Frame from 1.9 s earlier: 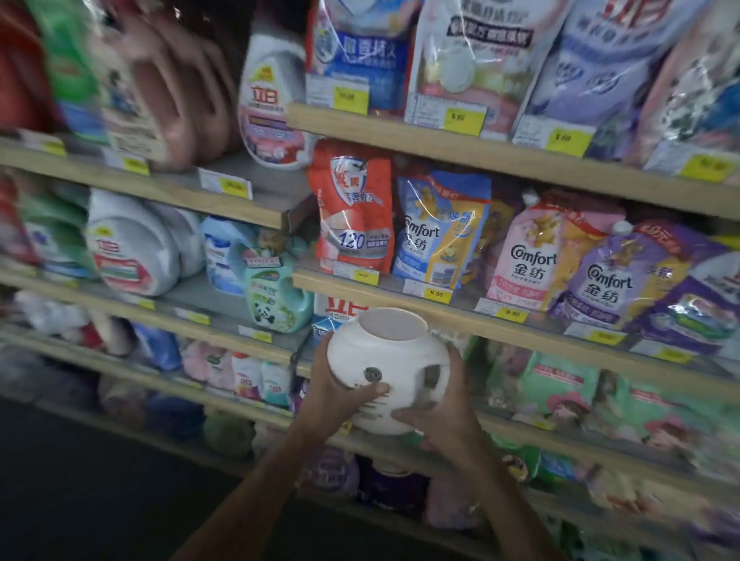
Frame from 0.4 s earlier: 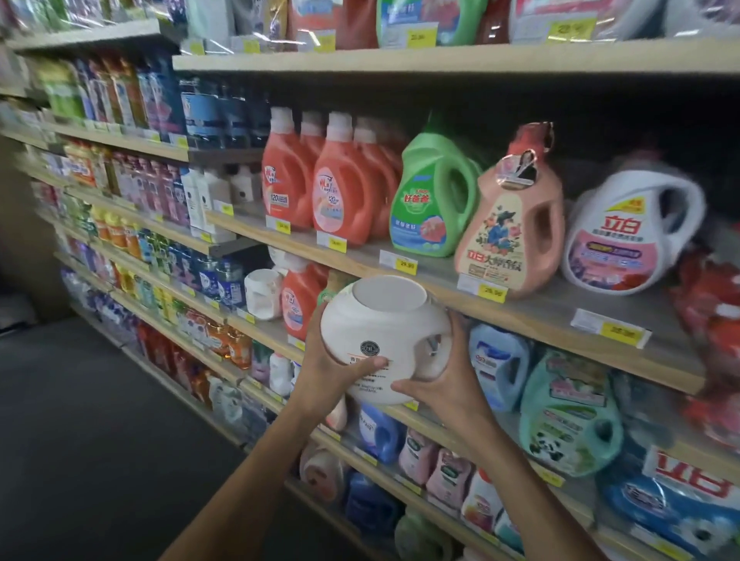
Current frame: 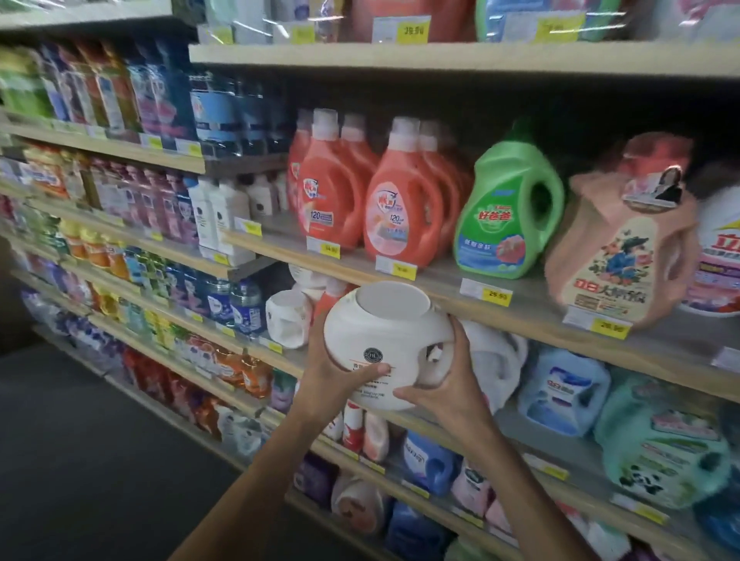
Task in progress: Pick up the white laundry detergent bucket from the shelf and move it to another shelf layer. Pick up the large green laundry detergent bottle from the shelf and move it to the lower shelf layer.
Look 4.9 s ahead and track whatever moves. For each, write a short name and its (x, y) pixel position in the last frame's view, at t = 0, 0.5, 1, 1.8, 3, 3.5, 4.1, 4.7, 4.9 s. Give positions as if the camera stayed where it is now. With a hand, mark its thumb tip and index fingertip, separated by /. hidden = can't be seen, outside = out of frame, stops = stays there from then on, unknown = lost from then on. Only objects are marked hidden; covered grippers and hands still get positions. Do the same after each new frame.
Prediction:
round white detergent bucket: (388, 345) (271, 300) (243, 289) (260, 283) (269, 276) stops
left hand: (389, 369)/(349, 303) (264, 319)/(247, 273) (235, 302)/(226, 267) (255, 290)/(254, 259) (263, 273)/(265, 257) (231, 259)/(236, 258) (199, 289)/(199, 283) (357, 246)/(361, 226) (428, 161)/(417, 141)
right hand: (389, 393)/(443, 309) (272, 342)/(317, 279) (235, 324)/(288, 284) (258, 302)/(299, 271) (274, 293)/(299, 275) (251, 276)/(262, 278) (237, 334)/(251, 341) (444, 333)/(467, 323) (539, 241)/(567, 225)

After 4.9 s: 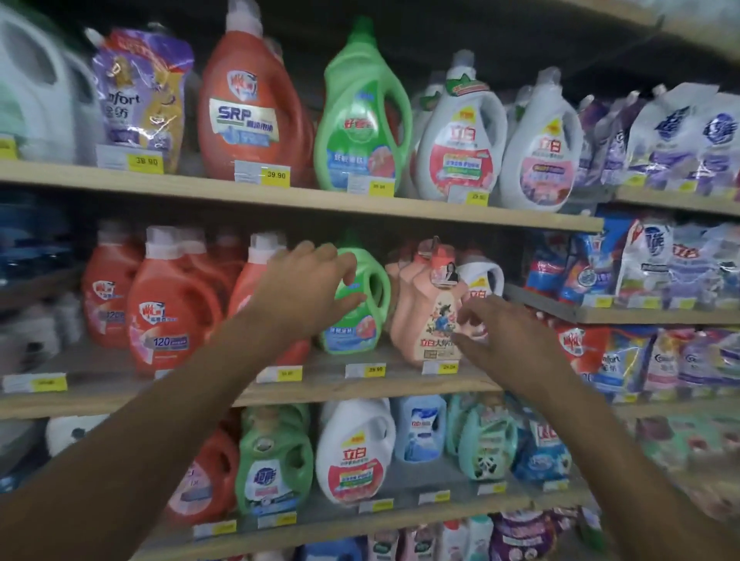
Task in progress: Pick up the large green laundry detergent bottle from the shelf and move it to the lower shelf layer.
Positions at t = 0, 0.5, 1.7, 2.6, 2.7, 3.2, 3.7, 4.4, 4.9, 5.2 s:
large green detergent bottle: (363, 116) (363, 116) (366, 126) (378, 92) (383, 79) (378, 51) (373, 90) (381, 234) (360, 273) (357, 281)
left hand: (368, 295)/(347, 278) (343, 187)/(319, 175) (360, 156)/(352, 123) (364, 141)/(356, 77) (371, 134)/(359, 70) (366, 109)/(346, 43) (356, 154)/(335, 70) (370, 291)/(345, 215) (357, 327)/(318, 264) (353, 333)/(319, 271)
right hand: (451, 336)/(459, 322) (411, 204)/(416, 180) (376, 156)/(397, 120) (387, 143)/(413, 101) (390, 137)/(417, 95) (396, 109)/(430, 48) (390, 158)/(431, 94) (391, 292)/(430, 234) (372, 323)/(408, 271) (369, 324)/(402, 278)

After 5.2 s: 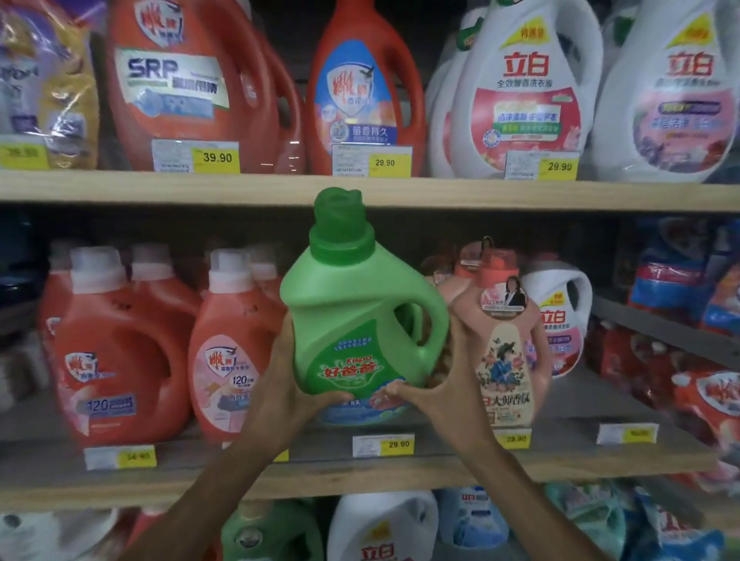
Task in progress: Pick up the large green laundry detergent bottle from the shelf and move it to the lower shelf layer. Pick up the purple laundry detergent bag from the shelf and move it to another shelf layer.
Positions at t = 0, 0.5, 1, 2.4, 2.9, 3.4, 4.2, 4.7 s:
large green detergent bottle: (358, 318) (375, 338) (382, 349) (376, 346) stops
left hand: (352, 403)/(296, 304) (365, 403)/(312, 313) (372, 404)/(326, 315) (274, 462)/(265, 431) outside unknown
right hand: (380, 387)/(435, 306) (386, 405)/(435, 326) (397, 415)/(431, 332) (417, 497)/(427, 504) outside outside outside (38, 352)/(46, 331)

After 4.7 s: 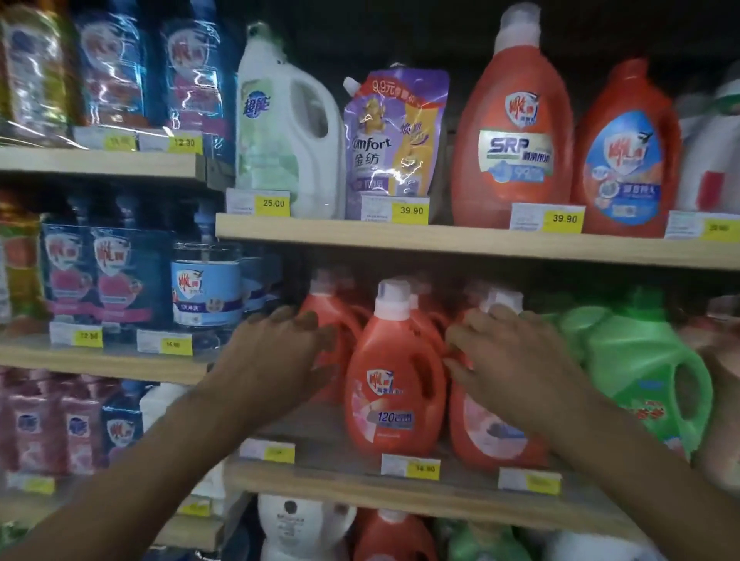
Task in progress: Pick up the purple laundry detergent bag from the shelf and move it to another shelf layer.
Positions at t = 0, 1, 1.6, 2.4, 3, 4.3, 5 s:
purple Comfort detergent pouch: (393, 145) (391, 144) (406, 135) (418, 127) (452, 51) hidden hidden
left hand: (344, 362)/(338, 337) (369, 169)/(373, 141) (395, 174)/(380, 157) (425, 170)/(403, 144) (483, 88)/(408, 22) unknown
right hand: (458, 373)/(468, 357) (388, 175)/(410, 126) (413, 176)/(424, 120) (421, 190)/(451, 151) (477, 125)/(500, 50) unknown

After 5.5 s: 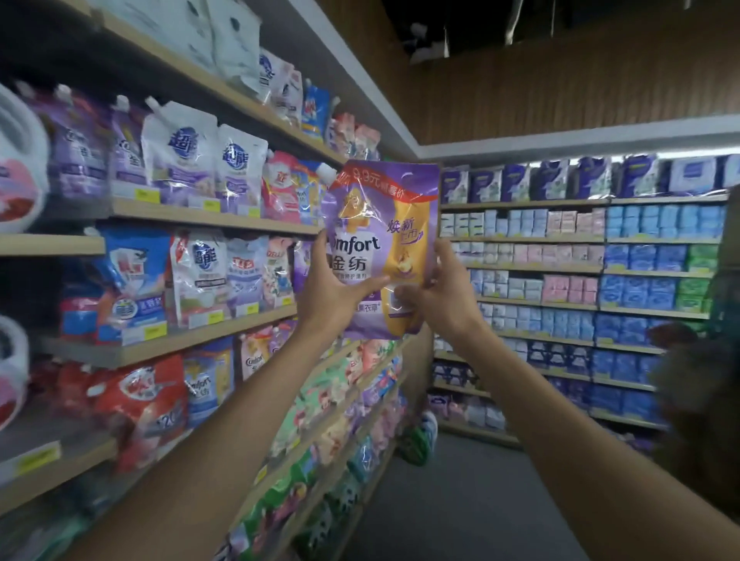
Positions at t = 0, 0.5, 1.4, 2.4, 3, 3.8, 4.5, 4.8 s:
purple Comfort detergent pouch: (379, 248) (387, 243) (263, 208) (155, 125) (142, 114) (130, 128) (125, 137) (124, 137)
left hand: (393, 275)/(331, 229) (391, 261)/(350, 232) (271, 228)/(229, 192) (171, 144)/(120, 96) (157, 145)/(99, 88) (136, 157)/(87, 114) (130, 160)/(78, 123) (132, 159)/(77, 124)
right hand: (398, 290)/(412, 254) (396, 270)/(406, 247) (265, 241)/(271, 224) (162, 148)/(170, 126) (142, 147)/(159, 123) (138, 169)/(145, 143) (133, 174)/(138, 162) (132, 175)/(134, 163)

